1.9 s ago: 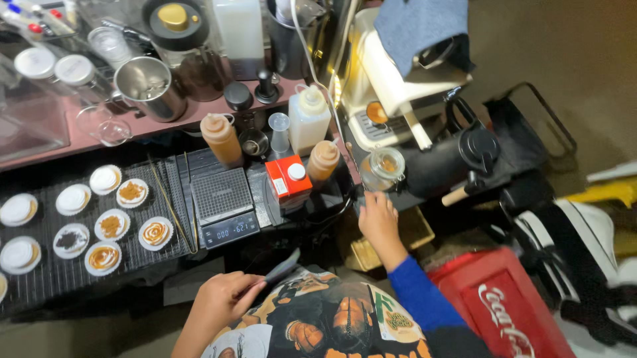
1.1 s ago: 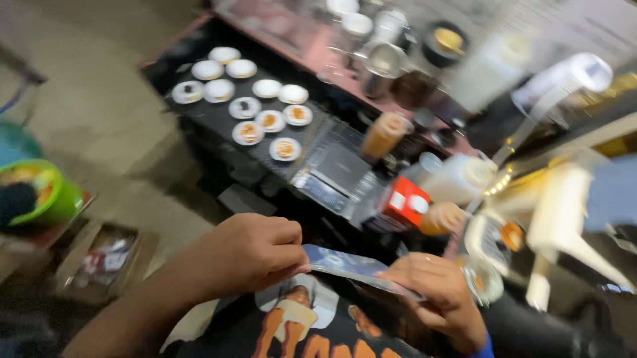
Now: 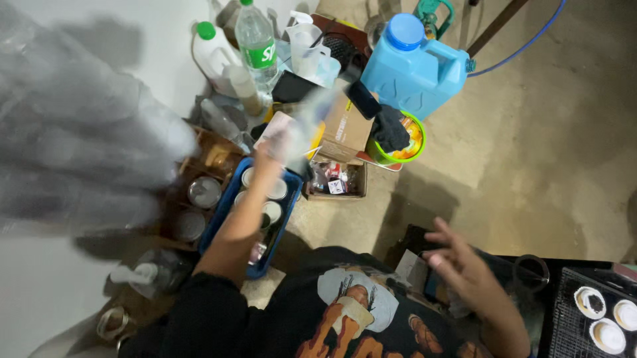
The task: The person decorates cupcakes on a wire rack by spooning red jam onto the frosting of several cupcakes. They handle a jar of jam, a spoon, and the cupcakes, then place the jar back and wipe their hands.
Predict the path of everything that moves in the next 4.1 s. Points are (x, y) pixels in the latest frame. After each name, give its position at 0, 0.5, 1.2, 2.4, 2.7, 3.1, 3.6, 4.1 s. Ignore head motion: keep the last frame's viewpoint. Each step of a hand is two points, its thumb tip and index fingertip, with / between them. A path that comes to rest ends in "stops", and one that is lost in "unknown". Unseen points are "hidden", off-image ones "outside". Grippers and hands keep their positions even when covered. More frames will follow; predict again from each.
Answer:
blue and clear plastic pouch: (305, 123) (265, 105) hidden hidden hidden hidden hidden hidden
left hand: (286, 138)/(291, 140) (237, 109)/(227, 98) outside outside outside outside outside outside
right hand: (436, 259)/(440, 222) (432, 279)/(437, 258) outside unknown

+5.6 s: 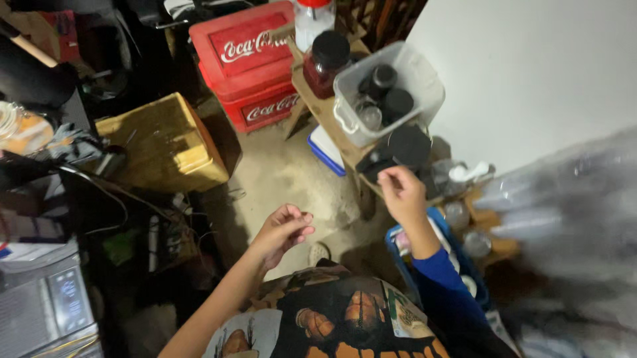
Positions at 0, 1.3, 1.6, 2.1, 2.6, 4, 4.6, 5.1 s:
clear square jar of red jam: (323, 72) (323, 72) (323, 72) (323, 72) (323, 72) (374, 138) (312, 114) (200, 189)
black round jar lid: (330, 48) (362, 75) (359, 76) (398, 57) (391, 73) (405, 103) stops
long black spoon: hidden hidden hidden (365, 100) (365, 100) (371, 118) (321, 103) (198, 225)
left hand: (305, 215)/(302, 216) (323, 135)/(324, 135) (326, 132)/(326, 134) (318, 132)/(317, 136) (318, 137)/(319, 139) (343, 104)/(364, 101) (240, 81)/(284, 82) (84, 263)/(138, 211)
right hand: (381, 172)/(382, 173) (367, 108)/(360, 68) (359, 108)/(360, 69) (384, 59)/(407, 50) (395, 69)/(401, 66) (388, 120)/(395, 89) (327, 116)/(329, 41) (223, 241)/(173, 176)

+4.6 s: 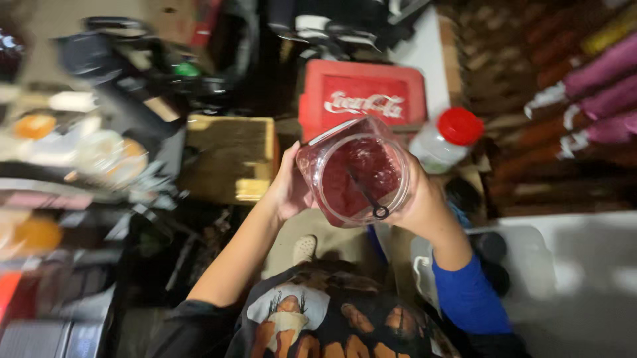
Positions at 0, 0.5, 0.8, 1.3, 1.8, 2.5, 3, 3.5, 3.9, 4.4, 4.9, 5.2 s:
clear square jar of red jam: (355, 173) (164, 299) outside outside outside outside outside outside outside outside outside outside
long black spoon: (364, 192) (199, 281) outside outside outside outside outside outside outside outside outside outside
left hand: (293, 142)/(336, 152) (83, 283)/(152, 240) outside outside outside outside outside outside outside outside outside outside
right hand: (366, 214)/(394, 144) (214, 314)/(190, 239) outside outside outside outside outside outside outside outside outside outside

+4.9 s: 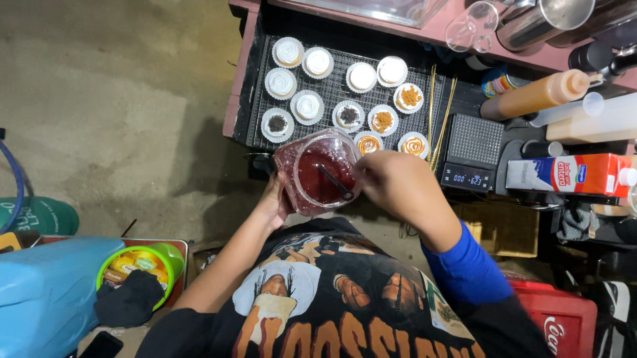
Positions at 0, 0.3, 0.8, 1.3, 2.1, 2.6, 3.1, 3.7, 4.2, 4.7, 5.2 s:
long black spoon: (334, 181) (338, 176) (348, 162) (355, 164) (351, 166) (367, 165) (364, 170) (357, 166) (358, 184) (346, 170) (360, 165)
right hand: (357, 177)/(360, 173) (339, 183)/(345, 177) (370, 175)/(375, 168) (380, 184)/(381, 177) (393, 157)/(385, 161) (428, 159)/(417, 164) (419, 171)/(412, 172) (390, 189)/(390, 185) (386, 206)/(386, 205) (381, 178)/(378, 178) (411, 161)/(404, 165)

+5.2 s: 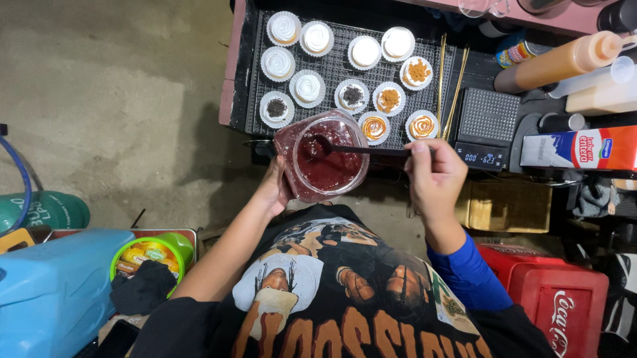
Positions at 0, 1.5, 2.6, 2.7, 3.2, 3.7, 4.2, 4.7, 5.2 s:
long black spoon: (363, 150) (379, 154) (390, 90) (377, 85) (348, 94) stops
left hand: (277, 158)/(290, 146) (276, 159)/(293, 149) (287, 161)/(290, 154) stops
right hand: (418, 144)/(410, 149) (444, 147)/(434, 151) (451, 96)/(440, 98) (435, 90)/(426, 92) (391, 98)/(385, 98) (385, 104)/(381, 102) stops

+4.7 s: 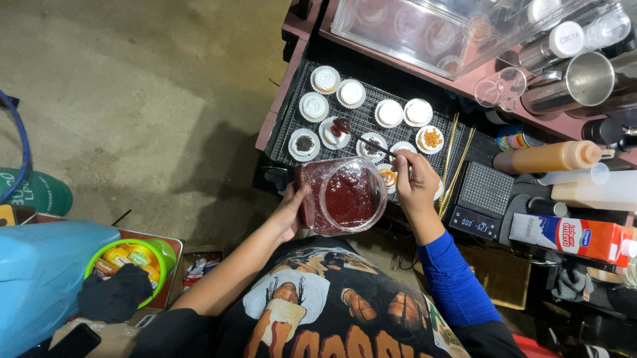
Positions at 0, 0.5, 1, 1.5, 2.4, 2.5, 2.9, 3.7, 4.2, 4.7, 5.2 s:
long black spoon: (369, 141) (369, 140) (372, 140) (373, 142) (375, 144) (375, 144) (382, 139) (382, 138) (414, 140) (377, 197) (374, 196)
right hand: (401, 156)/(398, 153) (402, 156)/(399, 153) (406, 156)/(402, 153) (404, 160)/(400, 157) (405, 165)/(402, 160) (406, 165)/(402, 160) (422, 158)/(415, 155) (423, 151)/(414, 150) (472, 166)/(462, 162) (407, 224)/(408, 216) (408, 193)/(403, 194)

